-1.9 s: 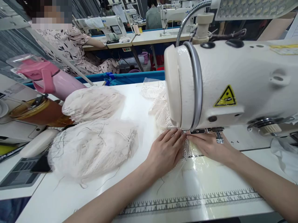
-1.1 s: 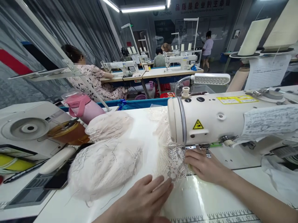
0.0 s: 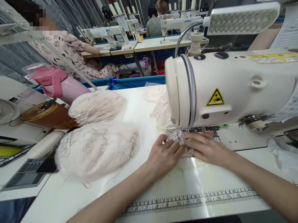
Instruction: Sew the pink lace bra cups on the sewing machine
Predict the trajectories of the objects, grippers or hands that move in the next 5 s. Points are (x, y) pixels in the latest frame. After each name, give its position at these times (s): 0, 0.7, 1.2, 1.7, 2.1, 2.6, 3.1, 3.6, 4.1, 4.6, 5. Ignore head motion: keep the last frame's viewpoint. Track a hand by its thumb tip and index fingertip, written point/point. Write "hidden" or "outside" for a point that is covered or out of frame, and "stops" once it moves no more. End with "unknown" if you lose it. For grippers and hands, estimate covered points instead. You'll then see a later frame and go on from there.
left hand: (178, 145)/(180, 149) (175, 150)/(186, 138) (179, 149)/(186, 137) (180, 148)/(187, 135) (176, 149)/(185, 139) (175, 148)/(182, 137) (180, 150)/(183, 136) (181, 150)/(185, 137) (181, 146)/(185, 137) (177, 144)/(180, 144) (178, 150)/(177, 148)

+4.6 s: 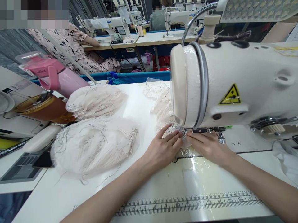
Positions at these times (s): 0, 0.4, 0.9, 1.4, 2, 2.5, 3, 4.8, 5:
pink lace bra cup: (179, 134) (178, 133) (174, 135) (174, 134) (176, 136) (176, 136) (177, 134) (171, 128) (169, 126)
left hand: (179, 143)/(181, 144) (179, 150)/(178, 148) (182, 149)/(176, 156) (180, 150)/(176, 158) (177, 153)/(185, 136) (176, 150)/(184, 134) (181, 152)/(184, 134) (178, 144)/(182, 140) (179, 144)/(183, 136)

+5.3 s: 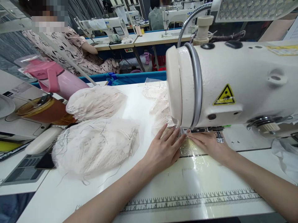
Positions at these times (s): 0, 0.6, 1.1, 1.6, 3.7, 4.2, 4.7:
pink lace bra cup: (95, 147) (95, 147) (95, 147) (95, 147) (97, 152) hidden (183, 171)
left hand: (180, 146)/(186, 136) (181, 145)/(185, 133) (180, 143)/(183, 132) (181, 143)/(183, 132) (109, 148)/(114, 148) unknown
right hand: (194, 136)/(185, 138) (194, 137)/(187, 131) (191, 139)/(187, 135) (191, 140)/(186, 135) (202, 136)/(193, 136) unknown

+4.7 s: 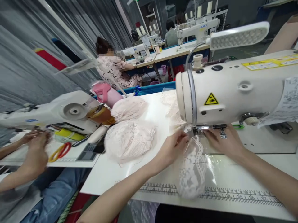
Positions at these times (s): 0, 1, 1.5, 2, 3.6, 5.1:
pink lace bra cup: (192, 162) (191, 153) (193, 152) (194, 154) (189, 140) (189, 138)
left hand: (186, 137)/(188, 141) (198, 149)/(198, 135) (198, 148)/(198, 135) (199, 148)/(199, 134) (184, 154)/(187, 148) (191, 147)/(192, 152)

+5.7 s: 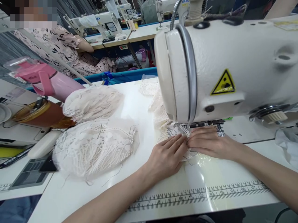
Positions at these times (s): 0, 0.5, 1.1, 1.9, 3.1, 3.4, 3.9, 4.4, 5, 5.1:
pink lace bra cup: (181, 136) (182, 136) (178, 135) (178, 133) (176, 130) (172, 130) (173, 131) (173, 129) stops
left hand: (184, 153)/(189, 146) (186, 150)/(192, 141) (177, 150)/(182, 147) (177, 143)/(183, 134) (181, 143)/(186, 138) (179, 140)/(182, 140) (175, 142)/(184, 132) (176, 142)/(183, 132) (181, 143)/(184, 131) (182, 144)/(185, 131)
right hand: (195, 146)/(190, 146) (195, 140)/(192, 138) (191, 146)/(183, 146) (192, 139)/(185, 138) (194, 132)/(187, 129) (193, 136)/(184, 133) (189, 141)/(185, 143) (190, 140)/(184, 143) (194, 136)/(186, 137) (196, 136)/(187, 137)

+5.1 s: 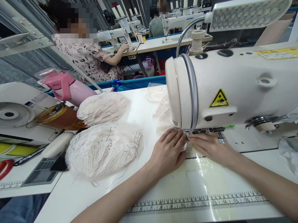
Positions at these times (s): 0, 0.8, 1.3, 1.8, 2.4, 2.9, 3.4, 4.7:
left hand: (184, 149)/(187, 137) (184, 151)/(190, 141) (178, 147)/(185, 140) (180, 146)/(184, 137) (185, 147)/(186, 136) (186, 147)/(186, 135) (188, 150)/(189, 139) (185, 146)/(186, 137)
right hand: (198, 142)/(189, 142) (198, 141)/(190, 142) (192, 145)/(186, 146) (197, 142)/(187, 143) (201, 140)/(189, 137) (198, 138)/(187, 135) (194, 143)/(191, 138) (193, 143)/(190, 136)

